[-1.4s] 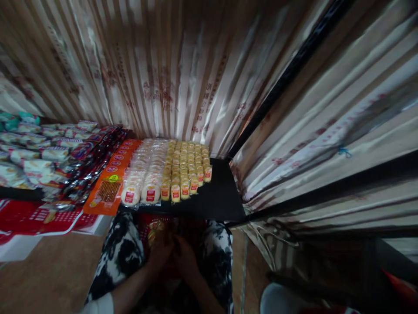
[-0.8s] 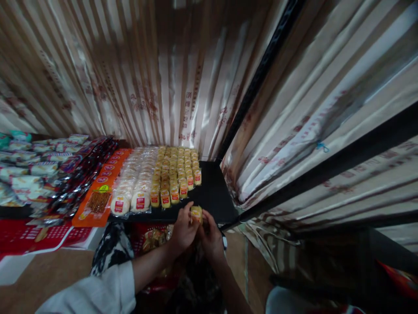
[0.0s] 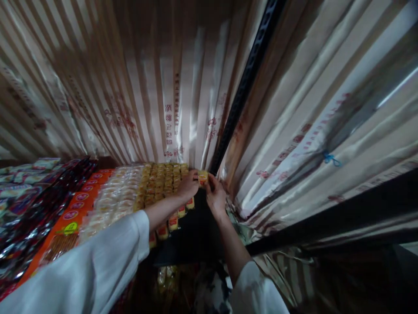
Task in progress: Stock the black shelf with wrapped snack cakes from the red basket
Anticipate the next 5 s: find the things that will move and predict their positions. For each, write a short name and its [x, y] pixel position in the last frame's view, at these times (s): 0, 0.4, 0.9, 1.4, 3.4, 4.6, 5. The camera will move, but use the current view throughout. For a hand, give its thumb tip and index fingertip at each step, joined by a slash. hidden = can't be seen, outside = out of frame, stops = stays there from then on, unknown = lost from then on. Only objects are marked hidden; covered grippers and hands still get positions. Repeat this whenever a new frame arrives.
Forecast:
yellow wrapped snack cake: [203, 178] [195, 171] [192, 170] stops
yellow wrapped snack cake: hidden hidden hidden hidden hidden [195, 237] [205, 202]
left hand: [197, 183]/[199, 172] [185, 170]/[190, 167] [193, 175]/[195, 174] [192, 177]/[194, 175] unknown
right hand: [207, 182]/[207, 174] [198, 173]/[199, 166] [194, 173]/[194, 167] [194, 173]/[194, 166] [146, 298]/[141, 286] [196, 248]/[197, 236] [206, 208]/[206, 200]

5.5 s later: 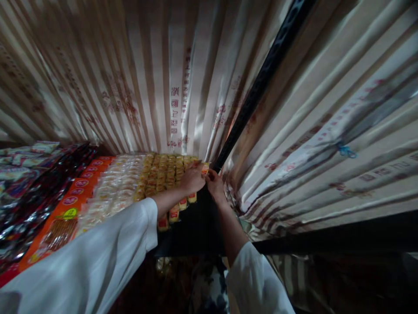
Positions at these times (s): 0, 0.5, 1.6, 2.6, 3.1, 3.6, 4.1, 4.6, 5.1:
yellow wrapped snack cake: [205, 170] [200, 169] [193, 169] stops
yellow wrapped snack cake: hidden hidden hidden hidden hidden hidden [139, 291] [156, 292] [172, 266]
left hand: [202, 175]/[204, 166] [201, 172]/[202, 168] [201, 212]/[209, 212] unknown

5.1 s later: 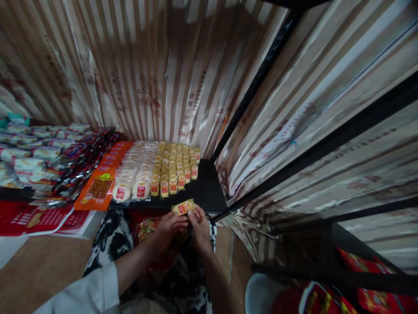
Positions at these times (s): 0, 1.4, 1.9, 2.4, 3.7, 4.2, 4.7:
yellow wrapped snack cake: [184, 208] hidden [199, 161] stops

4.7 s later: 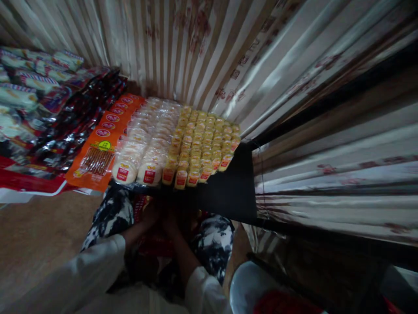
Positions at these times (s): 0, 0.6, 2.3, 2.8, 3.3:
yellow wrapped snack cake: hidden [171, 210] [242, 154] [236, 152] [236, 150]
left hand: [162, 206]/[162, 205] [168, 218]/[169, 212] unknown
right hand: [163, 211]/[163, 204] [168, 226]/[167, 213] [243, 161]/[242, 155] [237, 157]/[237, 151] [238, 158]/[241, 151]

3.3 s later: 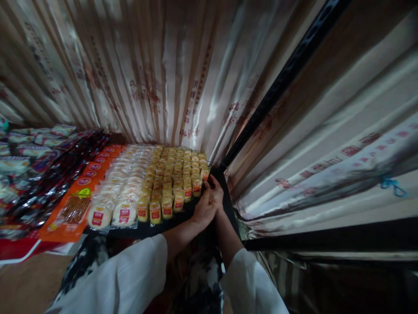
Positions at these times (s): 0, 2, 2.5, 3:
right hand: [206, 182]/[210, 175] [144, 265]/[141, 258] [145, 263]/[143, 256] [142, 274]/[142, 267]

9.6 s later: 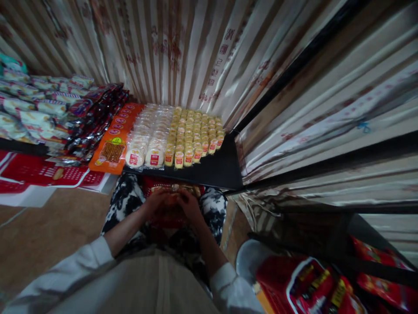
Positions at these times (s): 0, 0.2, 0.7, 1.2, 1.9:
yellow wrapped snack cake: [174, 194] [179, 194] [191, 190] [217, 174] [209, 154]
left hand: [172, 194]/[174, 194] [175, 194]/[176, 191] [186, 190]/[189, 185] [215, 175]/[217, 164] [214, 168]/[212, 159]
right hand: [178, 198]/[177, 192] [184, 195]/[184, 188] [197, 194]/[196, 187] [217, 181]/[218, 172] [209, 158]/[209, 151]

